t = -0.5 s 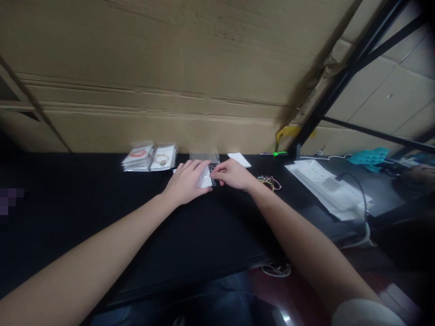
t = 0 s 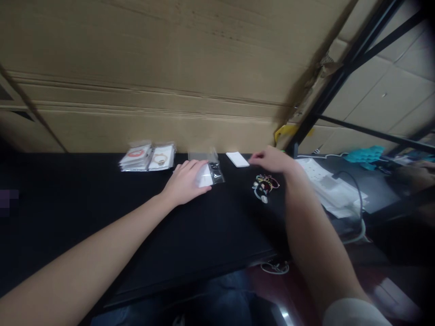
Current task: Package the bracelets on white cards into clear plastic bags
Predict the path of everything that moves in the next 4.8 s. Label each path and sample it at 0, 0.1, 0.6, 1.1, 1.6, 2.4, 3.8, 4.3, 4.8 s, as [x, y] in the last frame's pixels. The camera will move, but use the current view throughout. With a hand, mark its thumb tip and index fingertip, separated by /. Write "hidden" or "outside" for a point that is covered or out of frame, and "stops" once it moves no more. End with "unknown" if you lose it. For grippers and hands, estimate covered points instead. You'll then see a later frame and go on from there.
white card: [205, 177] [205, 178] [204, 178] [204, 179] [204, 181] [204, 181] [205, 178] [200, 166] [199, 168]
clear plastic bag: [209, 176] [209, 176] [209, 177] [208, 178] [208, 178] [208, 179] [207, 177] [202, 165] [200, 171]
black bracelet with red charm: hidden hidden [265, 187] [263, 187] [263, 184] [238, 174] [212, 175] [200, 164] [202, 172]
left hand: [210, 187]/[210, 163] [210, 186]/[210, 163] [211, 187]/[209, 164] [209, 188]/[210, 165] [209, 189]/[210, 166] [210, 190]/[211, 166] [212, 185]/[212, 162] [208, 174]/[199, 148] [207, 171]/[191, 143]
right hand: [248, 164]/[250, 168] [264, 173]/[263, 172] [268, 181]/[266, 181] [261, 182]/[262, 183] [262, 183]/[259, 181] [239, 170]/[237, 170] [218, 174]/[220, 181] [219, 161]/[219, 160] [208, 167]/[208, 171]

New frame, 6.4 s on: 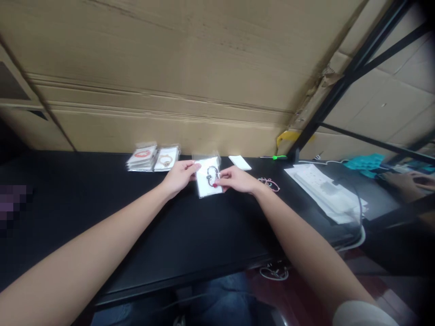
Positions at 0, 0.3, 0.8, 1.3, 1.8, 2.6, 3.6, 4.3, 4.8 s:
white card: [209, 177] [210, 153] [165, 156] stops
clear plastic bag: [209, 177] [210, 153] [165, 155] stops
black bracelet with red charm: [213, 176] [215, 153] [167, 155] stops
white card: [240, 162] [240, 162] [240, 162] [240, 162] [245, 159] [213, 173] [223, 177] [213, 175] [210, 174]
clear plastic bag: hidden hidden hidden hidden [211, 155] [208, 187] [209, 184] [207, 179] [206, 177]
left hand: [203, 166]/[204, 171] [216, 193]/[204, 198] [210, 189]/[209, 191] [205, 164]/[206, 163] [209, 154]/[210, 156] [206, 174]/[208, 173] [204, 192]/[212, 183] [208, 189]/[206, 163] [206, 186]/[204, 161]
right hand: [215, 181]/[215, 185] [216, 157]/[214, 160] [192, 142]/[198, 155] [238, 168]/[247, 161] [239, 167]/[247, 160] [216, 165]/[217, 168] [230, 172]/[240, 178] [217, 166]/[225, 176] [220, 170]/[219, 174]

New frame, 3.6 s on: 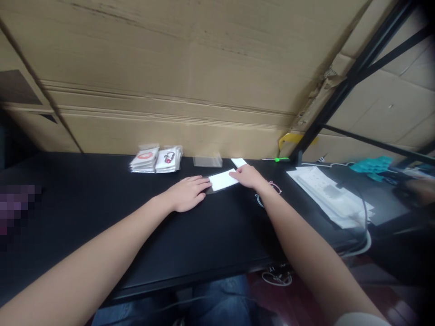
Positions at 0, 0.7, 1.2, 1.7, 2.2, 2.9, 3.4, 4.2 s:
white card: [223, 179] [212, 177] [209, 176] [207, 180] [206, 181] [206, 179] [202, 183] [202, 182]
pink cord bracelet: hidden [273, 188] [273, 188] [273, 188] [273, 188] [273, 188] [273, 188] [237, 183]
left hand: [205, 194]/[213, 185] [209, 191]/[207, 165] [206, 188]/[205, 163] [207, 189]/[208, 165] stops
right hand: [231, 174]/[241, 180] [218, 168]/[226, 178] [221, 173]/[220, 176] [216, 177]/[216, 180] [218, 173]/[219, 167] [212, 177]/[210, 178] [255, 173]/[255, 174] [238, 179]/[239, 182]

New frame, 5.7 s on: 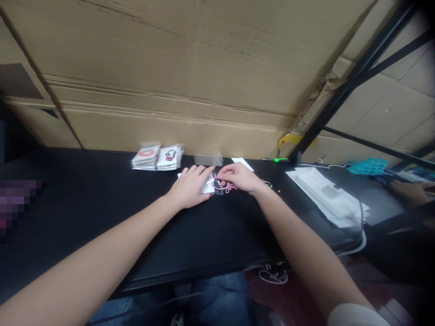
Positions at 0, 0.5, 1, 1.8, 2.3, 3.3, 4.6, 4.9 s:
pink cord bracelet: [224, 184] [213, 182] [211, 180] [216, 180] [213, 183] hidden [208, 185] [207, 185]
left hand: [211, 193]/[215, 168] [213, 186]/[208, 158] [213, 185]/[207, 160] [215, 186]/[211, 160] [216, 188]/[212, 162] stops
right hand: [217, 177]/[217, 181] [213, 177]/[212, 174] [214, 180]/[212, 174] [216, 174]/[214, 174] [213, 185]/[213, 177] [209, 184]/[216, 178] [268, 181]/[266, 179] [262, 180]/[262, 181]

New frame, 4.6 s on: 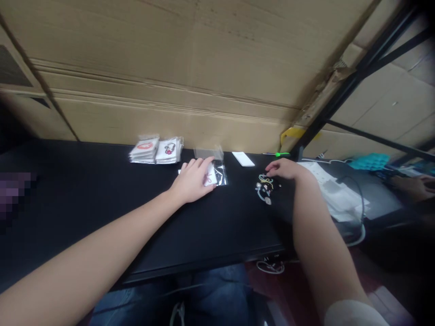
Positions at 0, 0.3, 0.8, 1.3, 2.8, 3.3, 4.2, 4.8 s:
white card: [209, 176] [208, 175] [208, 176] [208, 175] [205, 178] [210, 179] [208, 165] [168, 147]
clear plastic bag: [213, 175] [212, 174] [212, 175] [210, 174] [205, 177] [210, 179] [208, 165] [168, 146]
pink cord bracelet: [209, 178] [207, 178] [207, 177] [207, 177] [208, 184] [214, 183] [210, 169] [170, 148]
mint green cord bracelet: [265, 178] [264, 178] [251, 163] [222, 178] [207, 173] [210, 172] [209, 161] [171, 145]
left hand: [213, 184]/[214, 158] [213, 183]/[213, 158] [213, 183]/[213, 158] [213, 184]/[214, 158] [207, 165]/[211, 163] [198, 162]/[204, 162] [206, 169]/[201, 171] [206, 180]/[205, 182]
right hand: [268, 175]/[266, 173] [262, 175]/[263, 175] [247, 154]/[243, 151] [219, 177]/[215, 174] [213, 171]/[210, 168] [220, 164]/[215, 165] [217, 168]/[219, 172] [197, 135]/[201, 142]

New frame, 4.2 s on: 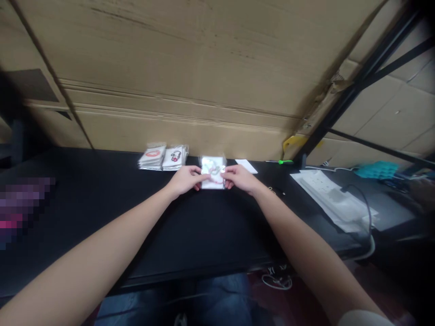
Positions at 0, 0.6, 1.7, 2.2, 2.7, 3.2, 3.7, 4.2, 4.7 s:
white card: [213, 173] [176, 155] stops
clear plastic bag: [213, 173] [176, 154] stops
pink cord bracelet: [215, 177] [177, 156] stops
mint green cord bracelet: [214, 168] [178, 153] stops
white card: [247, 166] hidden [246, 162] [220, 163] [233, 176] [233, 175] [232, 180] [226, 181] [216, 181]
left hand: [211, 177]/[206, 179] [211, 187]/[209, 189] [215, 192]/[210, 191] [216, 168]/[217, 162] [209, 181]/[209, 180] [213, 193]/[222, 191] [212, 191]/[216, 185] [211, 192]/[218, 185] [215, 193]/[215, 171]
right hand: [222, 175]/[223, 180] [203, 144]/[206, 150] [246, 171]/[254, 160] [226, 171]/[224, 163] [240, 172]/[241, 177] [242, 169]/[244, 176] [239, 179]/[246, 185] [232, 183]/[240, 189] [221, 182]/[229, 192]

